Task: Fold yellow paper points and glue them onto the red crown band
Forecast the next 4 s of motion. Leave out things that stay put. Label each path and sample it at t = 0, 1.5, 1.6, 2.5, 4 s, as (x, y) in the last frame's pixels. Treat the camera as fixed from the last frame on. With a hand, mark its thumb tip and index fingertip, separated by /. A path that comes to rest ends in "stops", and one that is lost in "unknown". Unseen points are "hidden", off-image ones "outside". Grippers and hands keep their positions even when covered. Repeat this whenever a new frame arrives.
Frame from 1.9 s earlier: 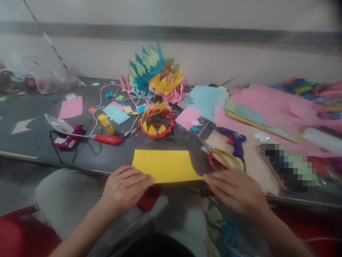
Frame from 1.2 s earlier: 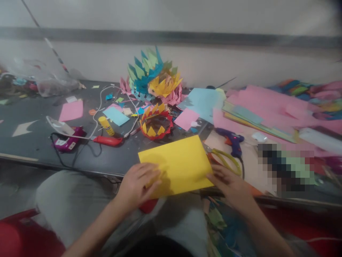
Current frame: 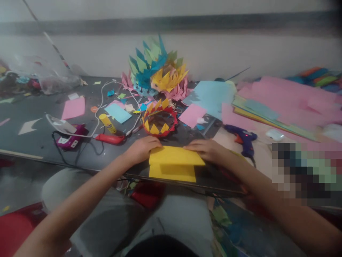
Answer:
left hand: (154, 146)/(162, 148) (169, 181)/(173, 162) (169, 181)/(173, 162) (169, 181)/(172, 163) (159, 165)/(157, 148)
right hand: (194, 149)/(183, 150) (189, 173)/(182, 155) (189, 174)/(182, 156) (191, 181)/(183, 155) (188, 178)/(180, 158)

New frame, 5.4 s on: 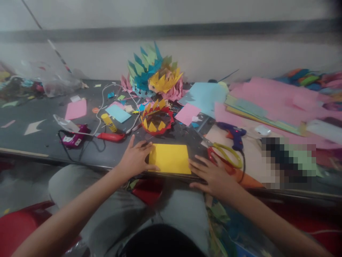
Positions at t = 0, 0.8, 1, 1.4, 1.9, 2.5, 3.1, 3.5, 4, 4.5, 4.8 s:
yellow paper sheet: (170, 158) (169, 159) (169, 159) (169, 159) (172, 159) (167, 162) (175, 161) (175, 161) (181, 161) (170, 158) (170, 158)
left hand: (158, 166)/(155, 148) (191, 199)/(192, 181) (202, 233)/(203, 204) (200, 223)/(200, 204) (172, 162)/(168, 145) (157, 150)/(158, 143) (152, 140)/(154, 139) (151, 144)/(154, 143) (176, 166)/(168, 153) (169, 169)/(169, 156) (171, 170)/(172, 157)
right hand: (190, 183)/(186, 167) (192, 177)/(190, 179) (193, 176)/(192, 179) (195, 171)/(195, 180) (184, 160)/(180, 156) (170, 161)/(168, 147) (136, 126)/(137, 129) (141, 127)/(139, 128) (127, 125)/(123, 126) (178, 136)/(176, 138) (181, 135)/(174, 121)

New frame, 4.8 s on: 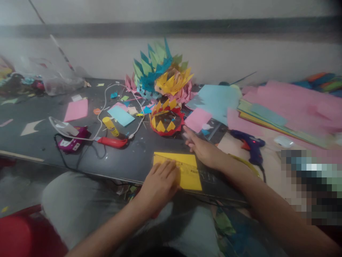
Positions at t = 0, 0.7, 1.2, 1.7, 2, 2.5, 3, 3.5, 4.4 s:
yellow paper sheet: (178, 171) (178, 169) (180, 176) (173, 178) (172, 173) (169, 174) stops
clear plastic ruler: (192, 174) (181, 161) (183, 161) (183, 166) (181, 162) (180, 161) stops
dark red pen: hidden (206, 154) (198, 177) (201, 175) (200, 170) (200, 168) stops
left hand: (178, 185)/(179, 169) (171, 175)/(175, 164) (176, 176)/(177, 161) (162, 173)/(165, 163) (183, 176)/(179, 162) (182, 179)/(180, 160) stops
right hand: (190, 144)/(182, 128) (205, 149)/(195, 138) (185, 170)/(186, 168) (191, 168)/(188, 166) (190, 163)/(186, 161) (190, 162)/(188, 161) (189, 161)/(188, 161) (188, 161)/(188, 159) (189, 162)/(188, 157)

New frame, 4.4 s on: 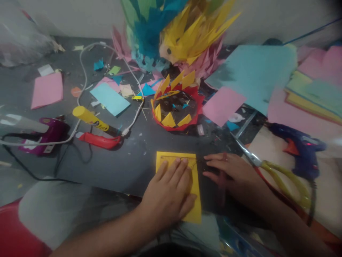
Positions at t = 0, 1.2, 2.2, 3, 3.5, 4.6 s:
yellow paper sheet: (178, 186) (178, 186) (178, 186) (178, 186) (178, 188) (182, 172)
clear plastic ruler: (192, 167) (191, 169) (194, 168) (194, 167) (197, 158) (189, 169)
dark red pen: (222, 181) (183, 145) (205, 143) (227, 171) (240, 162) (220, 175)
left hand: (195, 195)/(190, 168) (194, 194)/(189, 168) (193, 194)/(189, 169) (187, 195)/(184, 178) (157, 204)/(172, 190) (180, 182)/(182, 168)
right hand: (207, 171)/(205, 165) (167, 152)/(168, 154) (189, 150)/(192, 155) (212, 172)/(205, 165) (218, 166)/(224, 155) (203, 173)/(203, 170)

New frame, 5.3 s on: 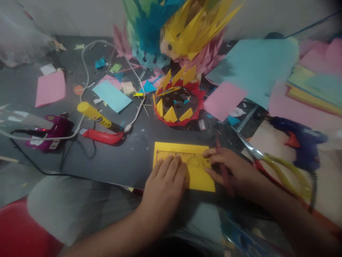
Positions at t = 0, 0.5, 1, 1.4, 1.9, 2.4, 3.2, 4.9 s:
yellow paper sheet: (184, 166) (184, 166) (184, 166) (184, 166) (184, 166) (184, 166) (184, 166) (185, 181)
clear plastic ruler: (193, 163) (194, 162) (191, 165) (193, 164) (194, 162) (195, 162) (196, 163) (205, 156)
dark red pen: (224, 170) (227, 143) (179, 143) (182, 142) (202, 140) (208, 138) (212, 136) (266, 175)
left hand: (182, 176)/(184, 164) (181, 176)/(185, 163) (182, 176)/(184, 161) (182, 177)/(183, 161) (182, 177)/(184, 162) (181, 177)/(184, 163) (182, 177)/(184, 163) (181, 217)/(179, 192)
right hand: (207, 167)/(208, 165) (197, 141)/(185, 140) (168, 150)/(164, 149) (170, 149)/(170, 150) (187, 148)/(189, 149) (193, 147)/(195, 149) (197, 147)/(199, 149) (235, 170)/(244, 160)

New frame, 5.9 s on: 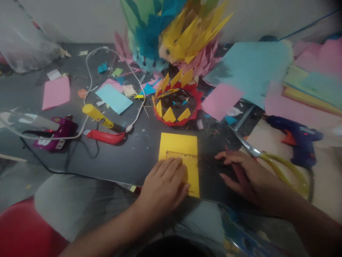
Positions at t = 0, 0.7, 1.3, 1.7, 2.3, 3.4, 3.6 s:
dark red pen: (240, 175) (239, 174) (236, 171) (236, 170) (238, 169) (191, 157) (195, 157)
right hand: (223, 170)/(225, 163) (222, 171)/(223, 162) (222, 172)/(220, 161) (221, 171)/(219, 160) (222, 171)/(220, 157) (178, 157)/(173, 158) (182, 157)/(177, 158)

